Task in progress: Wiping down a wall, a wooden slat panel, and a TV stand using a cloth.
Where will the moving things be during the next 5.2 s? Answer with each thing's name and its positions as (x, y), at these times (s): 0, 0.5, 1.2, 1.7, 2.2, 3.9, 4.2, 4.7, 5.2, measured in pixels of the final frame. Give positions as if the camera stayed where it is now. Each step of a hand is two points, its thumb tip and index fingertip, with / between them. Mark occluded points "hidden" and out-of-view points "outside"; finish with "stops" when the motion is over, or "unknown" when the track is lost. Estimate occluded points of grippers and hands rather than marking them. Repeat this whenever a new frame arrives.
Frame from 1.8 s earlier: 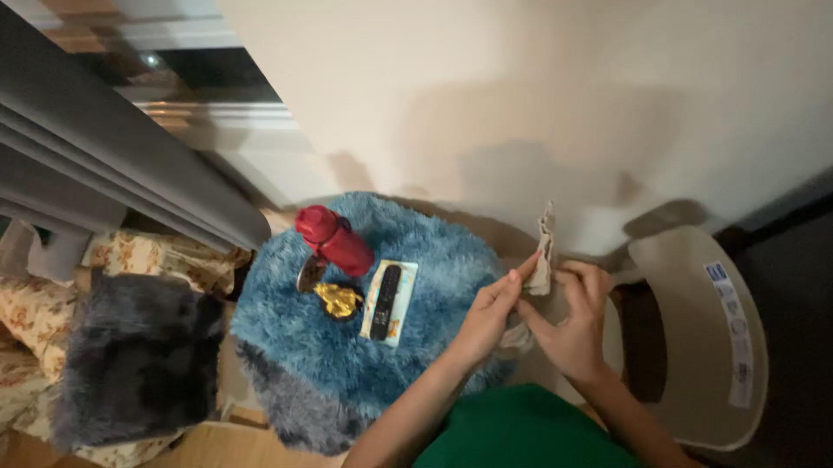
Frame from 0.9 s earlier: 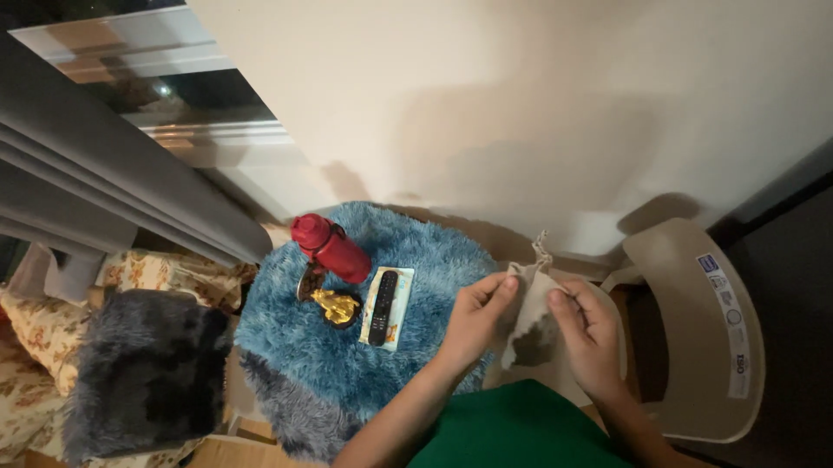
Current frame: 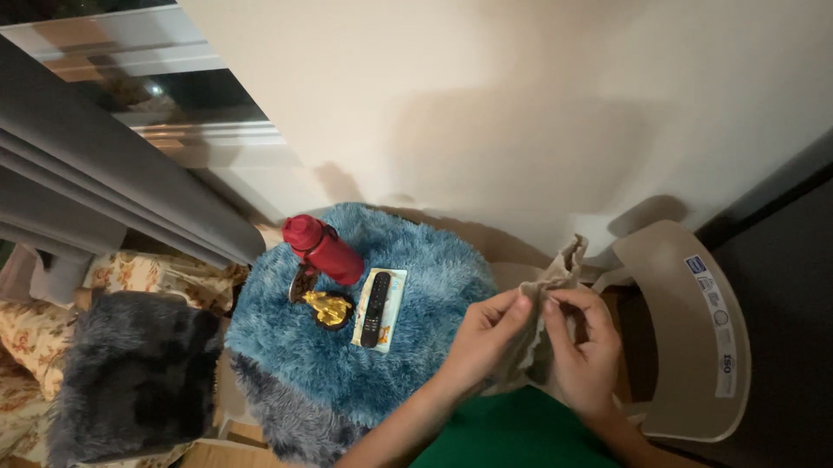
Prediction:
light grey cleaning cloth: (541, 306) (543, 290) (542, 287) (528, 250) (458, 298) outside (462, 96) (519, 14) outside
left hand: (526, 301)/(550, 299) (531, 307)/(549, 295) (542, 299)/(531, 233) (478, 266)/(494, 240) (441, 307)/(443, 280) outside (444, 101)/(406, 71) (498, 47)/outside outside
right hand: (550, 307)/(554, 296) (548, 315)/(540, 289) (583, 289)/(577, 268) (580, 243)/(581, 223) (467, 300)/(463, 268) outside (473, 130)/(494, 98) (526, 34)/outside outside

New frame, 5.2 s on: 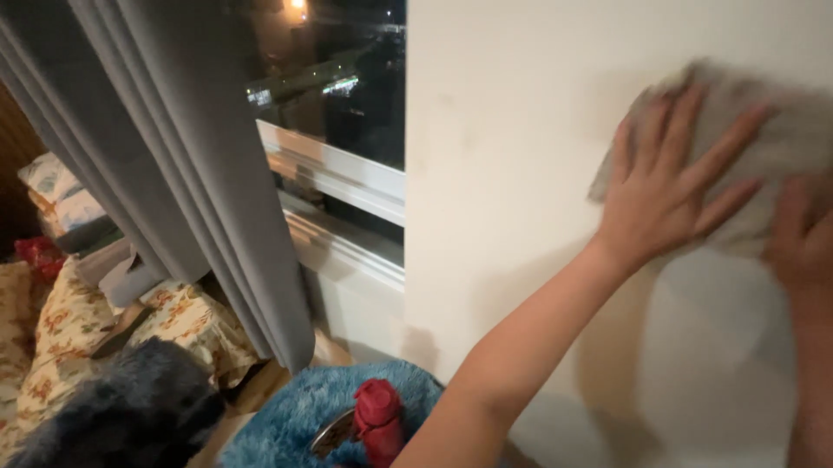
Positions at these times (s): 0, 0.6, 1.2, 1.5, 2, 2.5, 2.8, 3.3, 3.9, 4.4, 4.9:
light grey cleaning cloth: (735, 156) (560, 422) (772, 246) (742, 383) outside outside outside outside outside outside hidden
left hand: (750, 184)/(737, 126) (536, 448)/(518, 408) (755, 234)/(767, 177) (715, 385)/(734, 340) outside outside outside outside outside outside unknown
right hand: (733, 225)/(802, 173) (586, 439)/(564, 408) (795, 252)/outside (714, 402)/(791, 381) outside outside outside outside outside unknown

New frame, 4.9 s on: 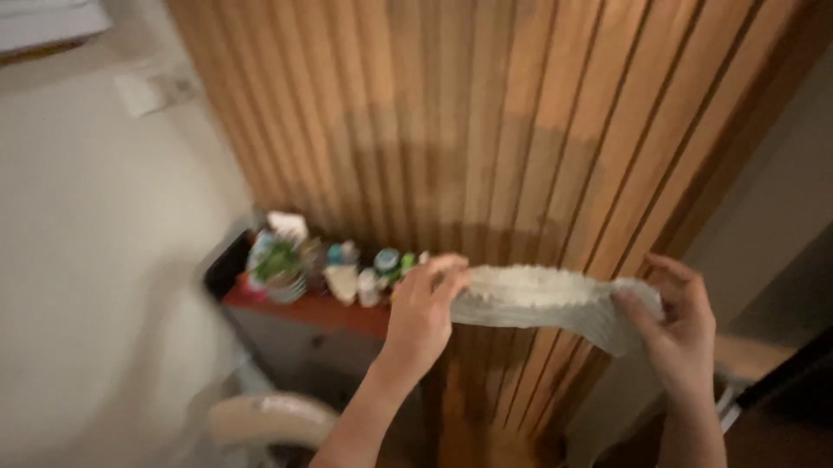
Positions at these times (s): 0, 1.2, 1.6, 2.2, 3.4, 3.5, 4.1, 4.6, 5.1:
light grey cleaning cloth: (547, 299) (616, 65) (589, 175) (626, 85) (597, 161) (597, 163) (599, 171) (631, 69) (629, 69)
left hand: (440, 287)/(463, 278) (614, 79)/(600, 35) (582, 191)/(564, 160) (618, 87)/(592, 44) (579, 182)/(556, 147) (579, 184)/(556, 149) (581, 186)/(561, 152) (608, 90)/(585, 44) (606, 89)/(584, 44)
right hand: (624, 294)/(648, 261) (645, 71)/(684, 25) (610, 185)/(641, 148) (667, 92)/(675, 97) (595, 178)/(608, 139) (595, 180)/(608, 142) (594, 190)/(611, 152) (624, 97)/(644, 49) (622, 98)/(642, 51)

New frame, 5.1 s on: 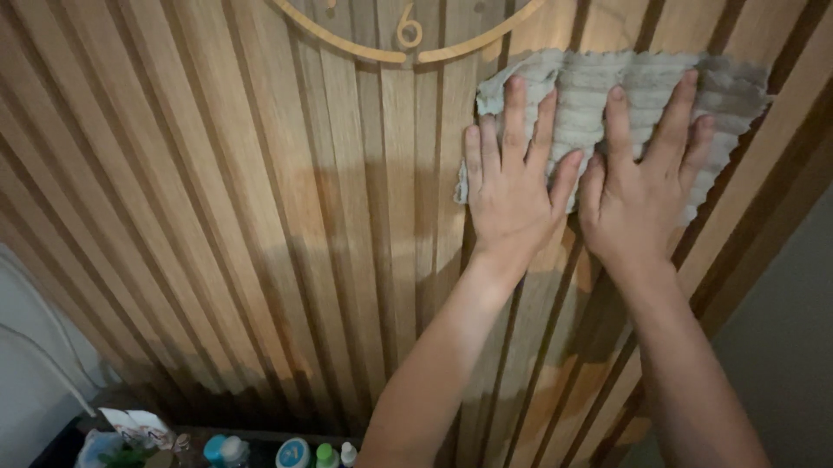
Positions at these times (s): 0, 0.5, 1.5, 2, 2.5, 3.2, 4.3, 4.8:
light grey cleaning cloth: (605, 124) (592, 154) (488, 125) (468, 308) (418, 137) (405, 310) (311, 180) (344, 304)
left hand: (579, 149)/(547, 92) (565, 179)/(535, 126) (467, 151)/(439, 104) (448, 322)/(448, 296) (355, 157)/(375, 99) (389, 339)/(359, 313) (302, 196)/(235, 152) (330, 329)/(303, 287)
right hand: (595, 156)/(618, 100) (582, 183)/(598, 127) (512, 145)/(524, 92) (472, 329)/(493, 297) (433, 164)/(429, 106) (406, 324)/(392, 301) (330, 218)/(310, 173) (351, 325)/(352, 312)

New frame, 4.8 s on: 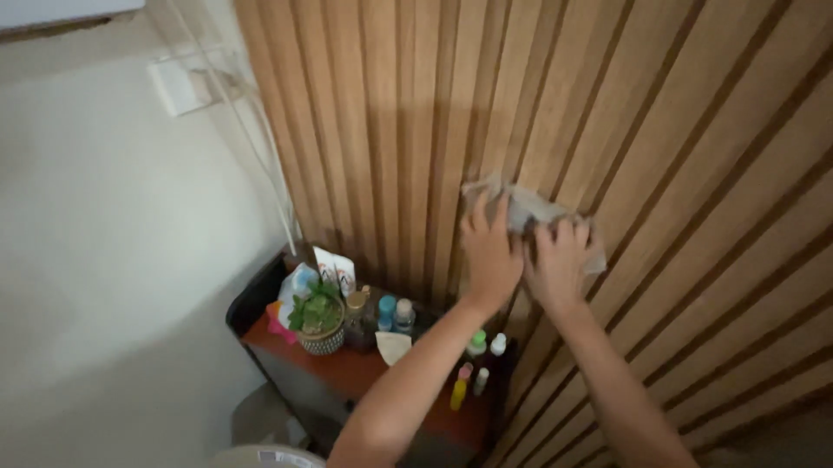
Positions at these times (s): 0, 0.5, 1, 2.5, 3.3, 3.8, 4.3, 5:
light grey cleaning cloth: (531, 218) (526, 177) (472, 46) (368, 190) (792, 64) (659, 257) (810, 215) outside
left hand: (513, 236)/(504, 193) (479, 164)/(522, 136) (446, 64)/(419, 20) (350, 190)/(319, 170) (737, 83)/(672, 20) (625, 262)/(617, 216) (745, 226)/(730, 153) outside
right hand: (527, 240)/(534, 228) (511, 219)/(514, 185) (466, 107)/(475, 45) (397, 241)/(371, 210) (750, 166)/(826, 113) (638, 291)/(655, 272) (778, 278)/outside outside

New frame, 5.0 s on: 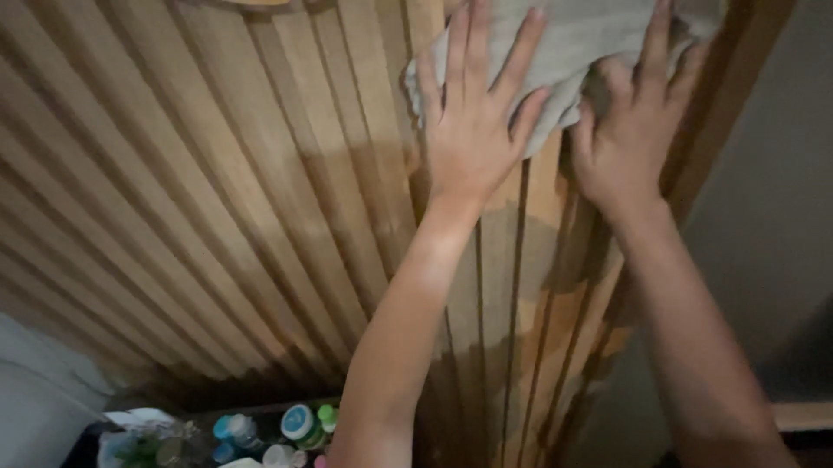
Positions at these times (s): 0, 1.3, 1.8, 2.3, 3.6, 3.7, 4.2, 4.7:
light grey cleaning cloth: (573, 52) (531, 162) (544, 170) (602, 36) (527, 73) (535, 138) (489, 265) (467, 164)
left hand: (548, 80)/(533, 15) (503, 192)/(496, 152) (481, 182)/(512, 158) unknown
right hand: (594, 108)/(605, 62) (531, 206)/(543, 177) (561, 199)/(575, 181) (638, 66)/(655, 19) (519, 135)/(540, 68) (509, 180)/(531, 126) (502, 272)/(526, 260) (521, 164)/(531, 150)

